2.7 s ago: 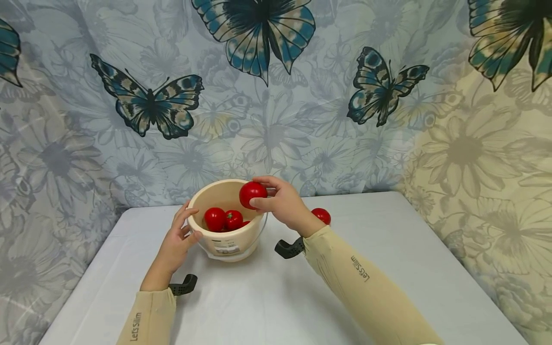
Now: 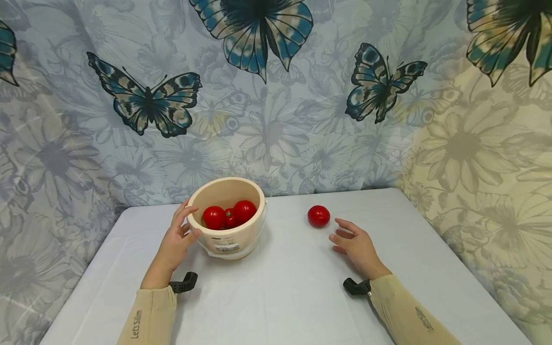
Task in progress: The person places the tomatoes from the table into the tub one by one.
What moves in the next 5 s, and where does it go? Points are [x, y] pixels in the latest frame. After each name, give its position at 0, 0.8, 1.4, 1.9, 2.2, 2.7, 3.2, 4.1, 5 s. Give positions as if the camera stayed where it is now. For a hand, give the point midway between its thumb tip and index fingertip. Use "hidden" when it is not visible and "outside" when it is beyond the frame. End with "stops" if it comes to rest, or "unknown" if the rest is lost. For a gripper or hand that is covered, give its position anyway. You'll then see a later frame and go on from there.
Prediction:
red tomato: [318, 216] [318, 216] [319, 215] [320, 216] [318, 215] [308, 204] [273, 193] [239, 195] [228, 225]
right hand: [340, 229] [333, 214] [326, 213] [328, 214] [328, 212] [317, 201] [280, 190] [243, 190] [248, 187]

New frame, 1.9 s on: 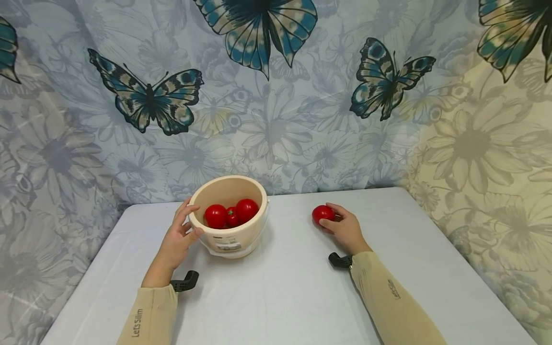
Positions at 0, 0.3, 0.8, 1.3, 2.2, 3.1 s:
red tomato: [323, 216] [322, 215] [311, 204] [275, 192] [241, 194] [230, 224]
right hand: [331, 213] [331, 211] [320, 201] [282, 190] [245, 189] [250, 186]

